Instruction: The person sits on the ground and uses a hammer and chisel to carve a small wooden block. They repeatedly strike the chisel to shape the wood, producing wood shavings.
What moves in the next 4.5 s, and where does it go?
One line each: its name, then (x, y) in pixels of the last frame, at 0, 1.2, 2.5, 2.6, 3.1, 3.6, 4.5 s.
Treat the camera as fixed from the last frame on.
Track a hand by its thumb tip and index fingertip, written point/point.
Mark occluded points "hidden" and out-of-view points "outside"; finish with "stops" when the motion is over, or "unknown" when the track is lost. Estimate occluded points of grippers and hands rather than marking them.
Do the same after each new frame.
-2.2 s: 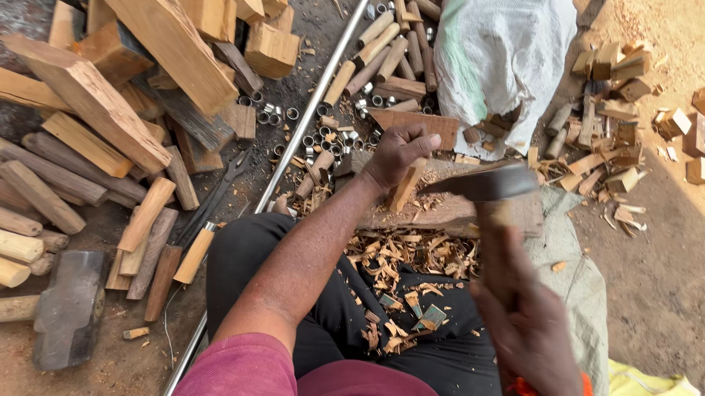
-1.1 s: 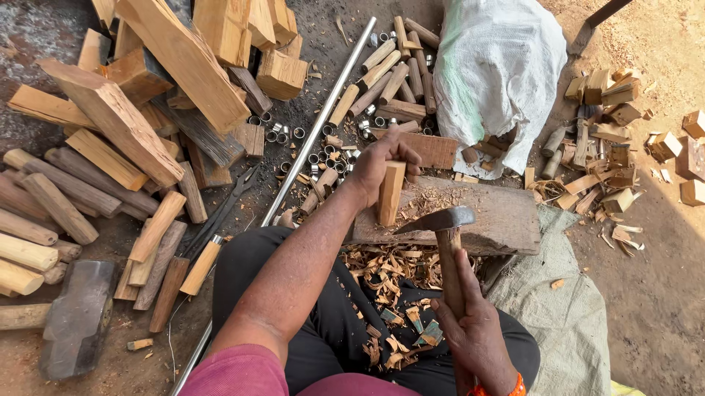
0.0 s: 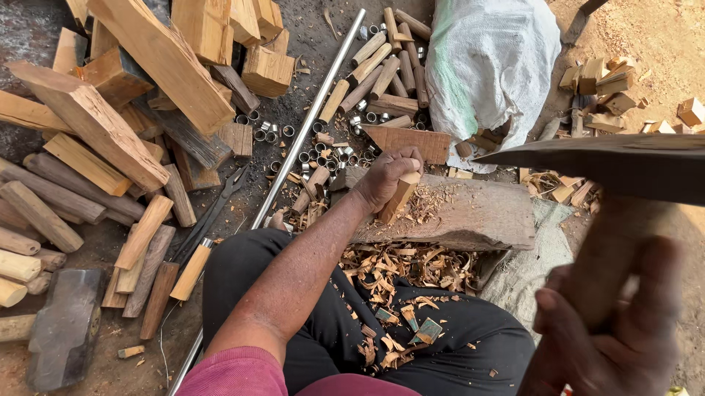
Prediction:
wooden-handled adze hammer: (630, 225) (442, 213) (446, 232) (442, 233) (446, 213) (479, 207) (469, 207)
left hand: (414, 165)/(417, 173) (413, 162)/(416, 172) (397, 138)/(410, 165) (402, 140)/(412, 165) (415, 162)/(416, 172) (416, 167)/(414, 177) (413, 168)/(412, 179)
right hand: (545, 307)/(645, 247) (437, 289)/(445, 223) (435, 296)/(461, 237) (431, 298)/(458, 242) (436, 292)/(460, 231) (458, 282)/(494, 220) (447, 278)/(486, 205)

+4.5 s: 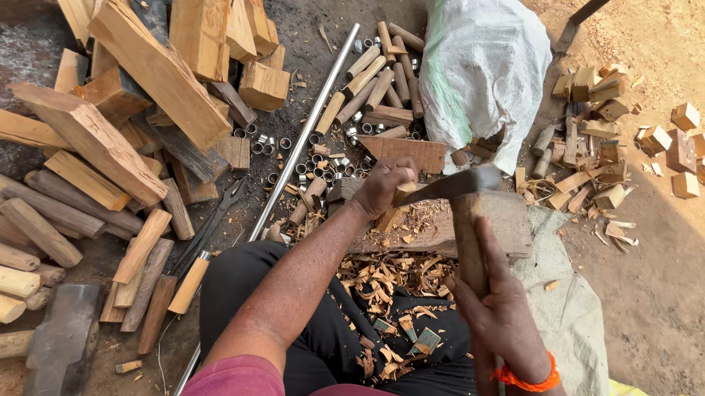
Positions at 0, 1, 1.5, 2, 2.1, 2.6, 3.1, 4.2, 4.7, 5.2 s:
wooden-handled adze hammer: (466, 211) (498, 212) (489, 211) (479, 209) (447, 210) (443, 213) (428, 224) (596, 225) (602, 215) (560, 221)
small light wooden block: (394, 207) (398, 206) (395, 204) (396, 202) (398, 194) (405, 195) (406, 193) (395, 202) stops
right hand: (446, 282)/(482, 210) (501, 301)/(557, 240) (480, 291)/(524, 229) (450, 284)/(469, 234) (450, 284)/(474, 221) (454, 287)/(478, 225) (437, 287)/(451, 225) (523, 301)/(608, 236) (525, 303)/(610, 241) (508, 307)/(569, 245)

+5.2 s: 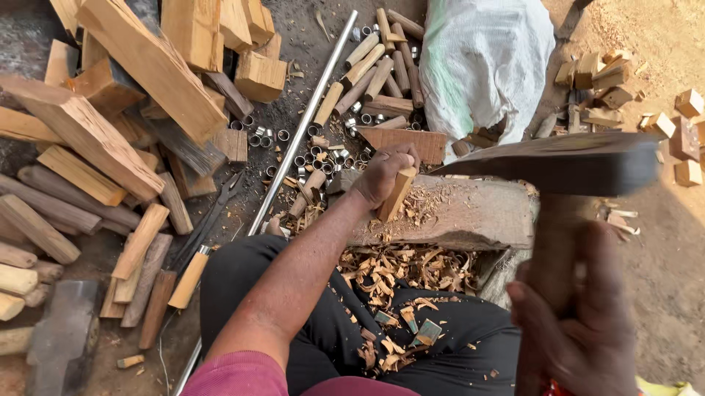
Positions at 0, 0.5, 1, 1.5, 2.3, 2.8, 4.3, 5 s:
wooden-handled adze hammer: (564, 218) (670, 218) (670, 227) (635, 225) (435, 217) (427, 219) (559, 241) (430, 221)
small light wooden block: (397, 195) (399, 197) (401, 198) (402, 195) (415, 186) (402, 185) (391, 196) (392, 190)
left hand: (408, 159)/(409, 169) (412, 164)/(415, 175) (415, 165)/(419, 175) (416, 160)/(419, 173) (430, 154)/(424, 169) (425, 146)/(419, 163) (401, 164)/(408, 176) (403, 165)/(408, 177)
right hand: (509, 303)/(573, 242) (553, 303)/(641, 240) (543, 300)/(631, 237) (538, 299)/(624, 244) (439, 274)/(459, 210) (424, 281)/(446, 225) (495, 318)/(566, 254) (434, 294)/(456, 223)

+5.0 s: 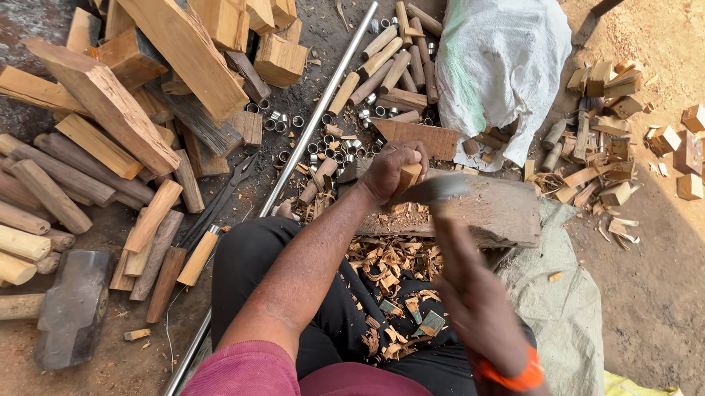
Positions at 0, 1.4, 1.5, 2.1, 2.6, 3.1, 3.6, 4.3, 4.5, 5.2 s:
wooden-handled adze hammer: (445, 213) (473, 201) (518, 202) (575, 226) (559, 235) (538, 232) (516, 231) (474, 229) stops
small light wooden block: (405, 183) (407, 191) (404, 191) (409, 191) (410, 191) (408, 191) (406, 187) (412, 188) (427, 141) (414, 167)
left hand: (417, 158)/(422, 171) (418, 162)/(421, 168) (419, 165)/(422, 171) (419, 164)/(422, 170) (420, 164)/(424, 171) (419, 162)/(423, 171) (416, 155)/(419, 165) (422, 162)/(406, 157) (420, 153)/(413, 143) (419, 140)/(428, 162)
right hand: (445, 286)/(472, 216) (462, 277)/(499, 211) (484, 282)/(538, 211) (510, 298)/(582, 238) (498, 301)/(568, 241) (489, 293)/(550, 230) (474, 290)/(522, 227) (456, 285)/(489, 235) stops

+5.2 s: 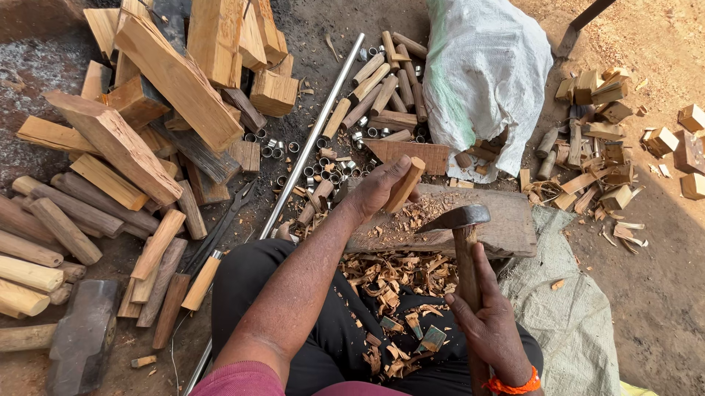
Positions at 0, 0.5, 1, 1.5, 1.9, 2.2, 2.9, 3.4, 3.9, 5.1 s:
wooden-handled adze hammer: (464, 239) (465, 236) (455, 232) (453, 222) (464, 224) (521, 228) (423, 224) (423, 220) (421, 228) (444, 240)
small light wooden block: (403, 185) (396, 202) (393, 205) (392, 210) (395, 209) (396, 205) (399, 202) (396, 202) (393, 209) (389, 199)
left hand: (404, 159)/(418, 179) (408, 171)/(407, 173) (403, 154)/(403, 181) (412, 172)/(406, 191) (418, 174)/(413, 189) (417, 171)/(409, 186) (416, 170)/(409, 186) (414, 171)/(407, 186) (410, 166)/(406, 184) (397, 154)/(401, 181)
right hand: (449, 297)/(477, 243) (449, 298)/(479, 242) (447, 299)/(468, 240) (450, 297)/(474, 234) (446, 296)/(469, 228) (475, 306)/(519, 238) (430, 294)/(439, 224) (435, 287)/(450, 222) (435, 293)/(452, 224) (435, 297)/(459, 243)

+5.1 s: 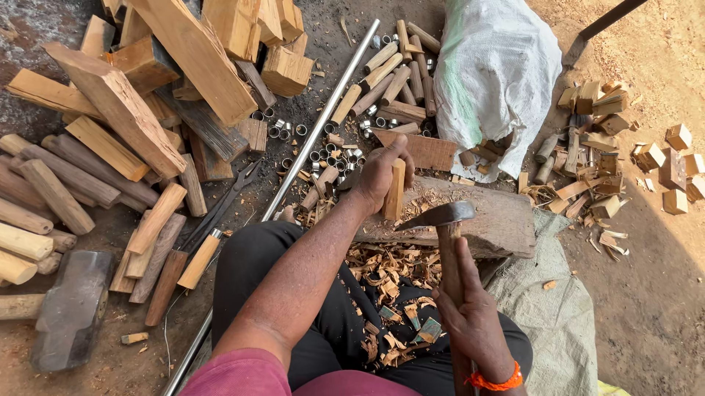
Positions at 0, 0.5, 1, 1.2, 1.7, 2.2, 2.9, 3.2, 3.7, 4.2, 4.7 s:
wooden-handled adze hammer: (448, 234) (515, 236) (508, 233) (472, 220) (498, 226) (435, 236) (455, 233) (453, 234) (485, 222) (454, 223) (454, 246)
small light wooden block: (394, 189) (406, 203) (407, 205) (409, 203) (412, 203) (397, 190) (389, 179) (395, 191) (401, 190) (395, 182) (418, 160)
left hand: (407, 143)/(408, 171) (437, 178)/(428, 189) (436, 174)/(428, 188) (437, 175)/(427, 187) (436, 174)/(428, 186) (412, 138)/(416, 170) (400, 129)/(413, 153) (421, 163)/(420, 162) (416, 163)/(413, 174) (406, 150)/(402, 167) (410, 165)/(413, 156)
right hand: (434, 290)/(464, 239) (477, 303)/(521, 244) (475, 297)/(522, 233) (458, 291)/(493, 232) (474, 292)/(515, 230) (433, 292)/(451, 240) (437, 289)/(471, 237) (436, 289)/(470, 238) (466, 300)/(501, 239) (440, 288)/(464, 233) (443, 299)/(469, 248)

